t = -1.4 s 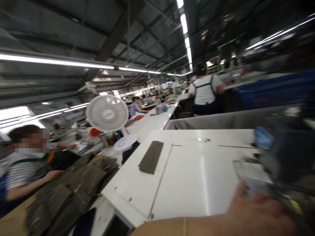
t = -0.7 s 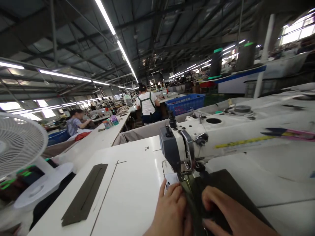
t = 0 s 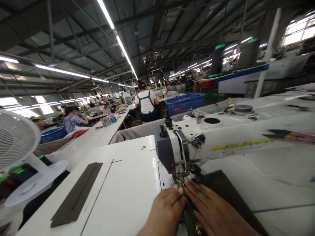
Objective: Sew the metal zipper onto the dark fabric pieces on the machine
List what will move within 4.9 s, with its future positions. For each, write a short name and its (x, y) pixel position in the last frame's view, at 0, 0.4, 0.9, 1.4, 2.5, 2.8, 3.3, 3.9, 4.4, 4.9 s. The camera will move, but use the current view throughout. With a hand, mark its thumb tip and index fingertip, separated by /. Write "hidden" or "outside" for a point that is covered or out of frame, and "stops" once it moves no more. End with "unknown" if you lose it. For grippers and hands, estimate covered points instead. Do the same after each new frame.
dark olive fabric panel with metal zipper: (214, 200) (215, 204) (216, 205) (216, 203) (208, 195) (205, 193) (210, 200) (210, 192) (216, 198) (212, 188)
left hand: (186, 204)/(189, 201) (186, 202)/(189, 199) (191, 219)/(194, 211) (194, 222)/(194, 214) (179, 195)/(183, 196) (187, 200)/(188, 196) (184, 209)/(190, 204) (179, 215)/(189, 205) (186, 214)/(188, 211) (189, 209)/(188, 209)
right hand: (201, 209)/(186, 190) (197, 205)/(184, 188) outside/(198, 225) outside/(193, 214) (190, 187)/(182, 181) (187, 184)/(190, 187) (186, 176)/(190, 180) (196, 212)/(185, 194) (205, 221)/(187, 210) (208, 214)/(187, 205)

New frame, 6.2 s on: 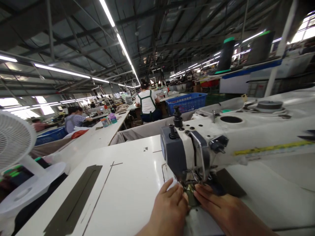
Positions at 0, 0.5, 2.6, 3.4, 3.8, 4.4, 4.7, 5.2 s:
dark olive fabric panel with metal zipper: (217, 188) (215, 185) hidden (246, 218) (236, 216) (233, 217) (231, 211) (231, 200)
right hand: (212, 200)/(192, 194) (203, 192)/(188, 192) unknown

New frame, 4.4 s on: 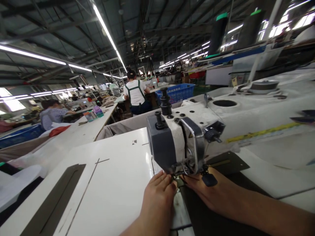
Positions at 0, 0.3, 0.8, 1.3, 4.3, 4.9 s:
dark olive fabric panel with metal zipper: (219, 203) (217, 197) (218, 187) (219, 184) hidden hidden
right hand: (194, 180)/(180, 185) (192, 182)/(177, 184) (190, 179)/(177, 182) (190, 181)/(182, 175) unknown

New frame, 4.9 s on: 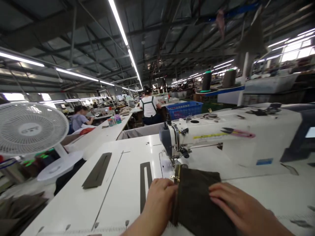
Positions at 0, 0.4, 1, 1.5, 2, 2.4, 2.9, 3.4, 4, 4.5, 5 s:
dark olive fabric panel with metal zipper: (199, 200) (195, 194) (203, 204) (209, 176) (205, 199) (205, 187) (204, 189) (202, 185) (204, 189) (200, 179) (204, 188)
slotted olive fabric strip: (146, 187) (146, 187) (146, 187) (146, 187) (146, 187) (146, 187) (146, 187) (146, 187) (152, 203) hidden hidden
left hand: (173, 192)/(180, 190) (185, 193)/(178, 184) (198, 193)/(193, 194) (195, 178)/(196, 180) (194, 224)/(181, 180) (193, 211)/(180, 168) (186, 196)/(183, 175) (196, 216)/(180, 169) (149, 228)/(155, 205) unknown
right hand: (213, 199)/(207, 198) (193, 176)/(194, 177) (214, 196)/(219, 204) unknown

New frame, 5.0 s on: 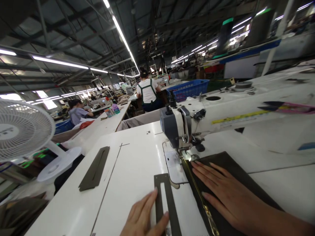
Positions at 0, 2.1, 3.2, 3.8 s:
dark olive fabric panel with metal zipper: (226, 190) (224, 178) (213, 163) (210, 163)
slotted olive fabric strip: hidden (188, 181) (192, 171) (190, 171)
right hand: (203, 192)/(192, 170) (200, 185)/(195, 168) (201, 176)/(192, 166) (199, 179)/(188, 162)

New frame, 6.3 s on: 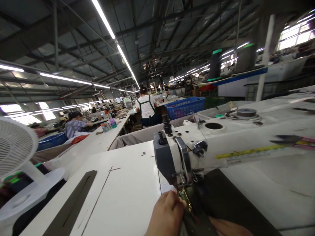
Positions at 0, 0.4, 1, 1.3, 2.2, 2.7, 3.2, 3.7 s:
dark olive fabric panel with metal zipper: (221, 203) (219, 200) (212, 205) (214, 206) (217, 204) (218, 201) (218, 196) (212, 188)
slotted olive fabric strip: (194, 213) (190, 208) (189, 216) (193, 214) (196, 211) (194, 209) (192, 204) (187, 196)
left hand: (185, 205)/(186, 203) (182, 214)/(187, 204) (179, 229)/(185, 213) (183, 226)/(191, 213) (185, 227)/(197, 219) (185, 233)/(194, 224) (189, 223)/(194, 218) (182, 199)/(183, 201)

